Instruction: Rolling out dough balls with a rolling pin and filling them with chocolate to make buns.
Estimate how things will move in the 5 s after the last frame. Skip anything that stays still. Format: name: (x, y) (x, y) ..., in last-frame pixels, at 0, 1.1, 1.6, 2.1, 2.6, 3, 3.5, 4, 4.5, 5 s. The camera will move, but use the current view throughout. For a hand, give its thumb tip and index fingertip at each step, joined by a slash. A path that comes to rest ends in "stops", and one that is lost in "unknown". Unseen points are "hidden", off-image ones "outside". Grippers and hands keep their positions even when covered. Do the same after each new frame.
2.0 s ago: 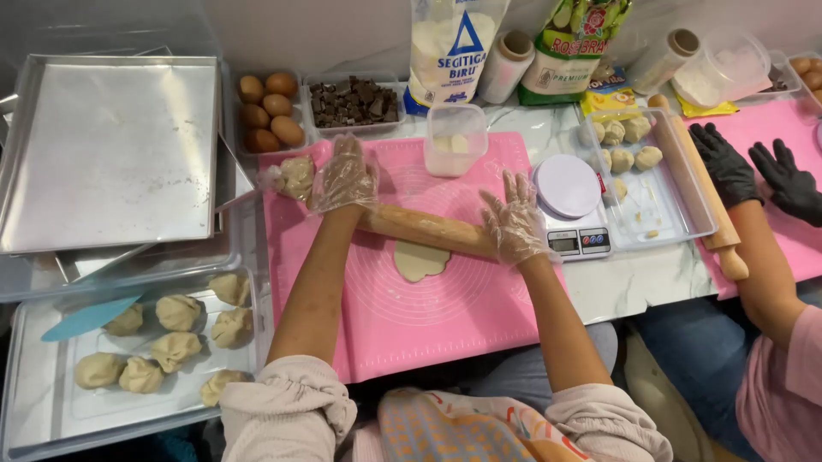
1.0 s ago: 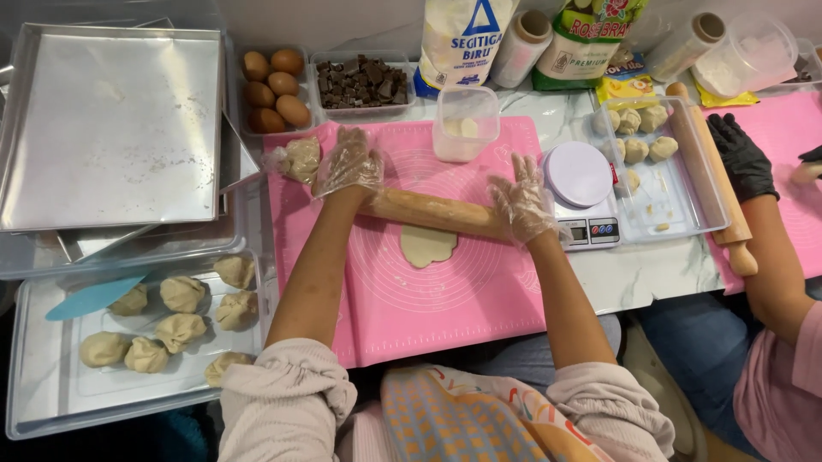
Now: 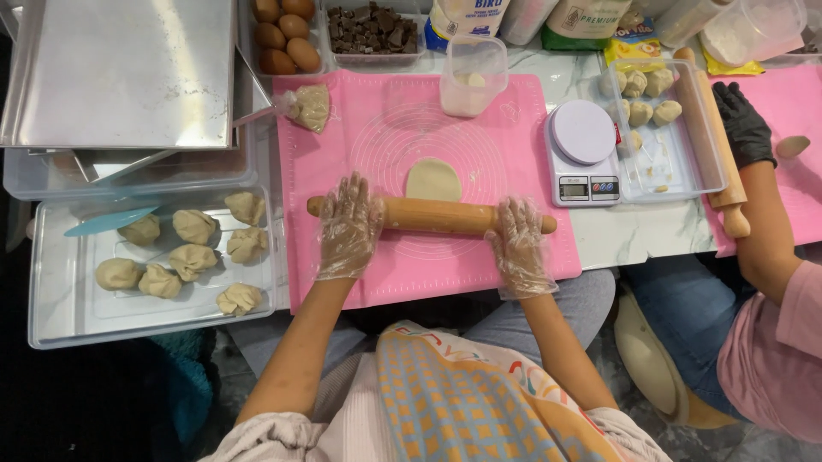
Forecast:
wooden rolling pin: (432, 216) (436, 172) (436, 168) (436, 164) (434, 180) (437, 197) (441, 213) (445, 191) (494, 133) (512, 129)
flattened dough round: (433, 191) (433, 191) (433, 191) (433, 191) (433, 191) (433, 191) (433, 191) (433, 191) (439, 198) (474, 175)
left hand: (380, 210)/(365, 179) (383, 119)/(362, 85) (389, 107)/(365, 73) (390, 98)/(366, 71) (386, 152)/(366, 129) (389, 197)/(371, 166) (389, 244)/(385, 211) (383, 192)/(366, 159) (442, 172)/(444, 165) (485, 166)/(479, 166)
right hand: (483, 231)/(500, 200) (474, 163)/(481, 141) (478, 160)/(482, 143) (485, 145)/(489, 132) (490, 170)/(490, 157) (490, 186)/(497, 164) (491, 211)/(505, 178) (487, 230)/(493, 187) (510, 205)/(532, 168) (522, 210)/(547, 174)

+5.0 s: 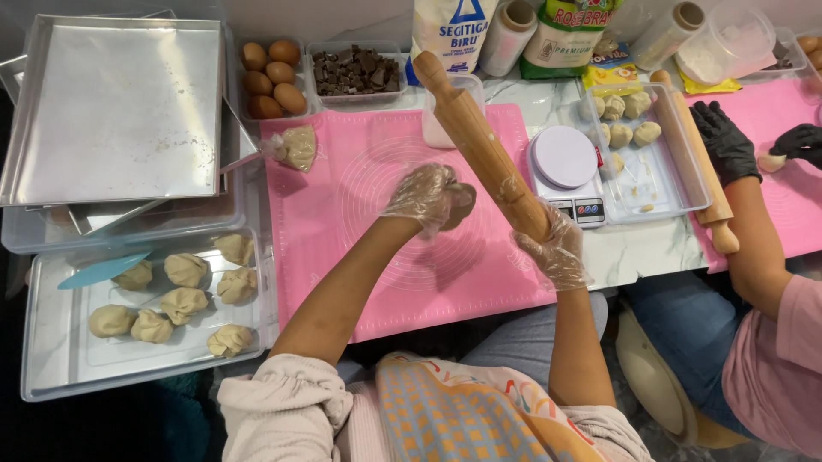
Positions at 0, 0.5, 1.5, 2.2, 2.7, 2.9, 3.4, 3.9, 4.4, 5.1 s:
wooden rolling pin: (489, 159) (506, 163) (422, 225) (420, 253) (421, 227) (421, 216) (419, 227) (422, 249) (425, 203) (423, 197)
flattened dough round: (453, 205) (432, 223) stops
left hand: (464, 197)/(458, 196) (409, 220)/(413, 221) (375, 198)/(367, 186) (374, 261)/(364, 228) (371, 209)/(360, 183) (367, 180)/(358, 159) (365, 209)/(354, 183) (369, 255)/(352, 226) (374, 162)/(359, 139) (373, 154)/(357, 135)
right hand: (504, 236)/(526, 200) (515, 241)/(539, 205) (464, 233)/(470, 212) (464, 268)/(475, 238) (459, 224)/(470, 203) (459, 204)/(466, 186) (454, 238)/(469, 205) (453, 278)/(477, 238) (462, 192)/(470, 176) (461, 182)/(468, 169)

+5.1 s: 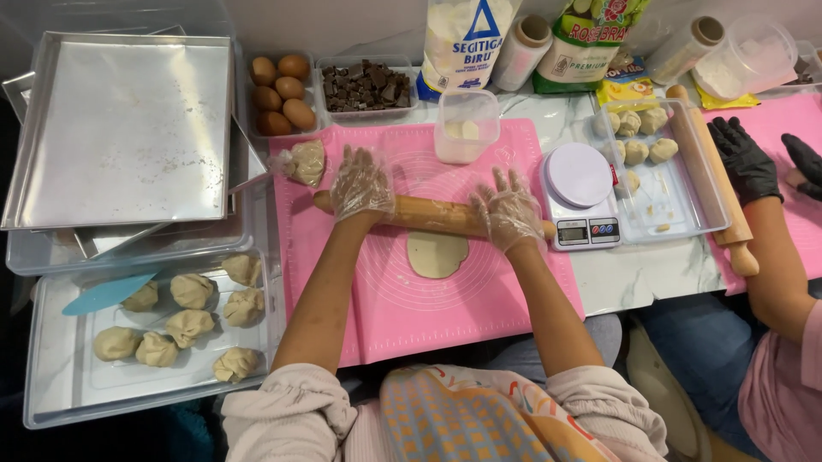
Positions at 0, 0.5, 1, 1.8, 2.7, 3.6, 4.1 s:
wooden rolling pin: (434, 216) (437, 241) (443, 256) (443, 220) (436, 257) (450, 215) (437, 249)
left hand: (384, 171)/(367, 151) (390, 259)/(372, 229) (407, 281)/(392, 253) (400, 188)/(393, 165) (393, 243)/(383, 223) (414, 169)/(406, 149) (381, 229)/(375, 210)
right hand: (473, 201)/(480, 187) (473, 228)/(484, 203) (478, 258)/(498, 225) (476, 234)/(489, 212) (465, 294)/(486, 265) (482, 224)/(491, 211) (456, 291)/(478, 253)

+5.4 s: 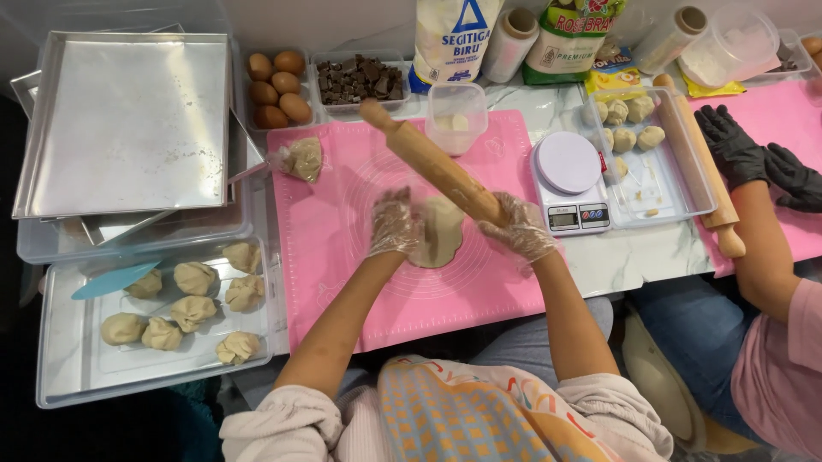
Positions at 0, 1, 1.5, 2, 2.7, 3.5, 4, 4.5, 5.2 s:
wooden rolling pin: (444, 175) (511, 173) (465, 192) (419, 217) (419, 233) (424, 203) (421, 211) (423, 198) (415, 251)
flattened dough round: (434, 232) (451, 219) (418, 222) stops
left hand: (422, 217)/(405, 183) (475, 207)/(473, 209) (349, 216)/(349, 214) (365, 190)/(349, 197) (375, 215)/(367, 208) (372, 167)/(363, 178) (365, 181)/(357, 173) (316, 170)/(334, 140) (360, 241)/(349, 220)
right hand: (473, 229)/(484, 198) (517, 238)/(527, 210) (495, 247)/(507, 213) (457, 244)/(455, 207) (453, 239)/(459, 211) (455, 189)/(462, 175) (452, 199)/(457, 187) (503, 222)/(466, 178) (452, 268)/(462, 238)

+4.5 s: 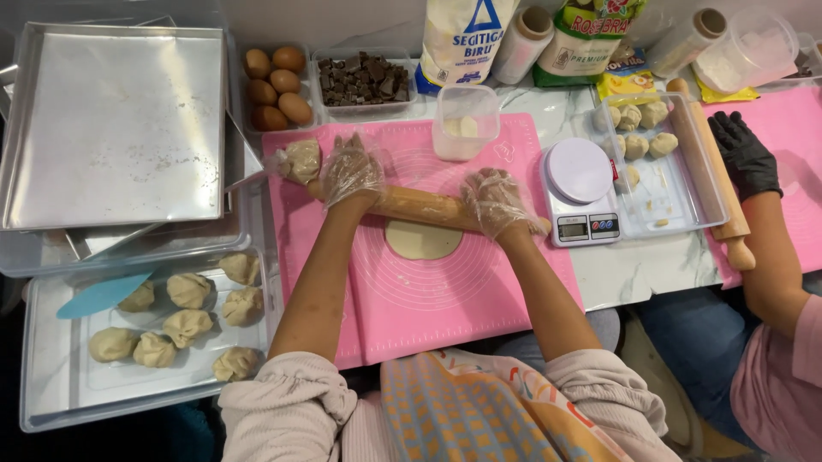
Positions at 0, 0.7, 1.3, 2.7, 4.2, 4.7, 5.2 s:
wooden rolling pin: (429, 208) (425, 239) (430, 235) (521, 179) (525, 185) stops
left hand: (316, 175)/(335, 143) (362, 252)/(351, 230) (360, 271)/(322, 243) (356, 270)/(333, 237) (353, 261)/(346, 229) (355, 259)/(345, 230) (353, 255)/(352, 233)
right hand: (511, 232)/(473, 185) (458, 283)/(470, 252) (468, 289)/(480, 254) (515, 217)/(546, 194) (352, 103)/(371, 90) (368, 100)/(367, 95) (380, 96)/(379, 93)

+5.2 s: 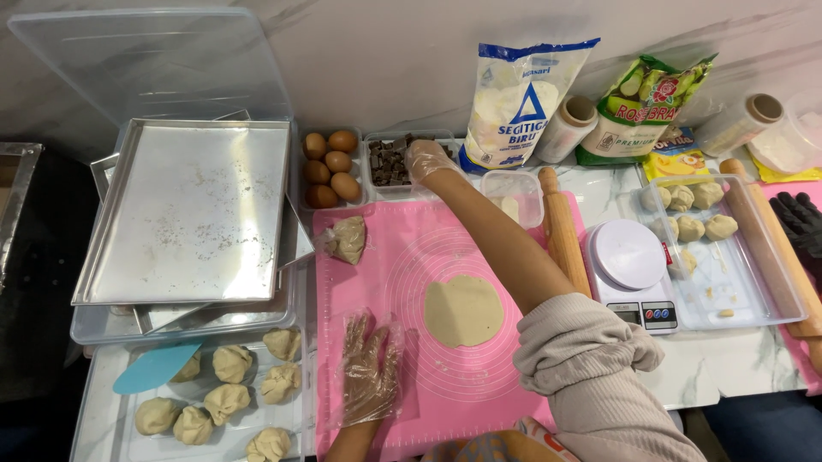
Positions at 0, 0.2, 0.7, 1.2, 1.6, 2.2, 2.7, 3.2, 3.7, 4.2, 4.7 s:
pinch of chocolate chunks: hidden (421, 169) (460, 308) (467, 307) (467, 312) stops
left hand: (391, 343)/(390, 318) (391, 342)/(391, 321) (402, 346)/(398, 326) (443, 334)/(448, 314) (445, 322)/(442, 299) (411, 290)/(387, 263) (401, 309)/(419, 314) (434, 301)/(429, 298) (448, 307)/(445, 295) (448, 289)/(447, 288) (459, 296)/(462, 290)
right hand: (422, 173)/(421, 170) (417, 175)/(414, 173) (461, 317)/(454, 312) (471, 318)/(465, 299) (473, 318)/(468, 298) (425, 386)/(423, 379) (497, 294)/(506, 295) (483, 305)/(488, 291) (482, 302)/(483, 292) (470, 301)/(461, 294) (465, 298)/(460, 289)

